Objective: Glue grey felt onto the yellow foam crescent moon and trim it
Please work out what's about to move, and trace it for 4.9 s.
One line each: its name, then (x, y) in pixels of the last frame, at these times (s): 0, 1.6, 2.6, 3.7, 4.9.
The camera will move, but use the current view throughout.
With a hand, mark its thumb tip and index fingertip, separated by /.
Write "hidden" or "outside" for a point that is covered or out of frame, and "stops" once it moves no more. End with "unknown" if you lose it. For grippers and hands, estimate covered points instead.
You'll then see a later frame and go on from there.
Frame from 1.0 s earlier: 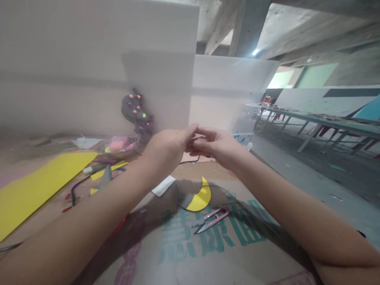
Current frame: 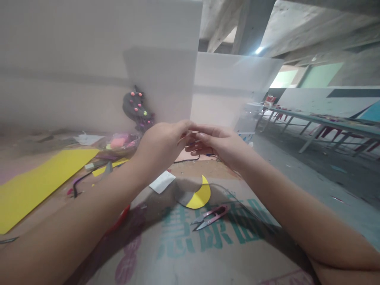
small white paper square: (162, 182) (162, 182) (173, 154) (169, 164) (167, 160)
left hand: (191, 136)/(194, 131) (163, 173)/(164, 170) (175, 159)/(180, 167) (177, 153)/(179, 160) (172, 153)/(173, 156)
right hand: (195, 134)/(185, 131) (185, 147)/(183, 148) (187, 149)/(183, 149) (188, 154)/(181, 145) (264, 81)/(266, 88)

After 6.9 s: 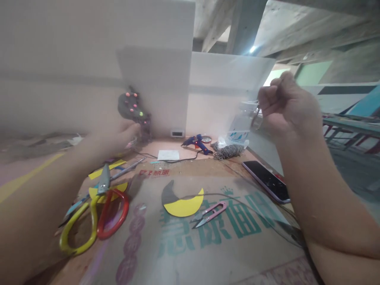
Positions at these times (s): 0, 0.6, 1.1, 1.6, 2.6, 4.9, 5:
left hand: (143, 128)/(142, 140) (181, 151)/(185, 149) (168, 153)/(170, 153) (167, 158)/(167, 157) (191, 159)/(183, 171) (168, 162)/(168, 163) (172, 162)/(171, 162)
right hand: (283, 74)/(287, 74) (186, 142)/(183, 140) unknown

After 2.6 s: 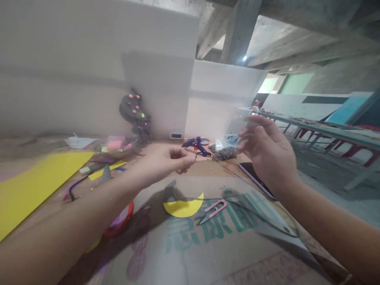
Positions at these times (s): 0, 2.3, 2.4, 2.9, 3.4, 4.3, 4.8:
yellow foam crescent moon, partly grey: (180, 207) (180, 207) (180, 207) (180, 207) (187, 210) (186, 192) (188, 192)
left hand: (199, 159)/(190, 171) (169, 163)/(168, 164) (173, 163)/(171, 164) (179, 185)/(177, 177) (184, 200)/(186, 173) (178, 178)/(176, 187) (180, 181)/(180, 186)

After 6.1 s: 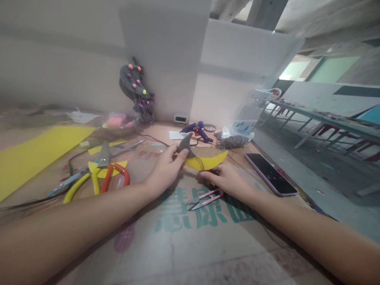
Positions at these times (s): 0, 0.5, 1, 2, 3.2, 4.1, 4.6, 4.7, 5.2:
yellow foam crescent moon, partly grey: (198, 162) (194, 158) (195, 160) (190, 155) (192, 159) (199, 159) (198, 162) stops
blue hot glue gun: (197, 130) (197, 130) (195, 129) (229, 156) (226, 161) (206, 128) (202, 131) (201, 131) (197, 133)
grey yarn strand: (203, 168) (215, 183) stops
right hand: (200, 173)/(204, 183) (215, 139)/(214, 133) (193, 135)/(195, 135) (220, 162)/(217, 163) (218, 165)/(221, 164) (204, 134)/(204, 132) unknown

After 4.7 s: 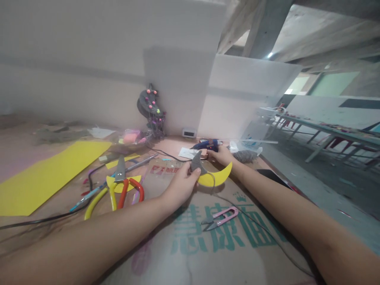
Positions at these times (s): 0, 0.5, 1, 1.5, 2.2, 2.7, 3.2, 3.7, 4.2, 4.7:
yellow foam crescent moon, partly grey: (208, 178) (208, 178) (204, 170) (206, 176) (213, 185) (214, 185) (215, 189) (216, 193) (218, 185) (217, 187)
grey yarn strand: (235, 204) (235, 204) (235, 204) (230, 172) (230, 166) (224, 177) (224, 181) (221, 185) (224, 183) (225, 186)
left hand: (202, 169)/(202, 169) (202, 169)/(202, 170) (199, 165)/(198, 164) (200, 168)/(200, 167) (204, 171)/(203, 160) (204, 172)/(205, 163) (205, 173)/(205, 169) (207, 175)/(207, 173) (203, 176)/(205, 176) (206, 183)/(210, 174)

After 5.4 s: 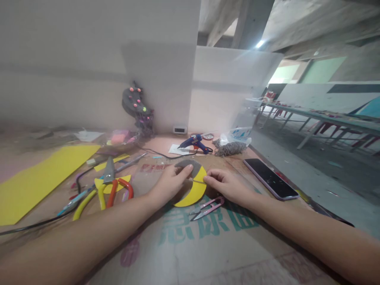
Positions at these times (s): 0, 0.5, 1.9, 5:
blue hot glue gun: (195, 142) (195, 142) (195, 142) (202, 136)
grey yarn strand: (203, 182) (206, 185) (210, 187) (219, 187)
left hand: (195, 165)/(195, 174) (200, 173)/(199, 180) (191, 163)/(187, 178) (191, 162)/(188, 177)
right hand: (202, 177)/(208, 186) (205, 174)/(207, 180) (212, 188)/(204, 184) (199, 143)/(199, 144)

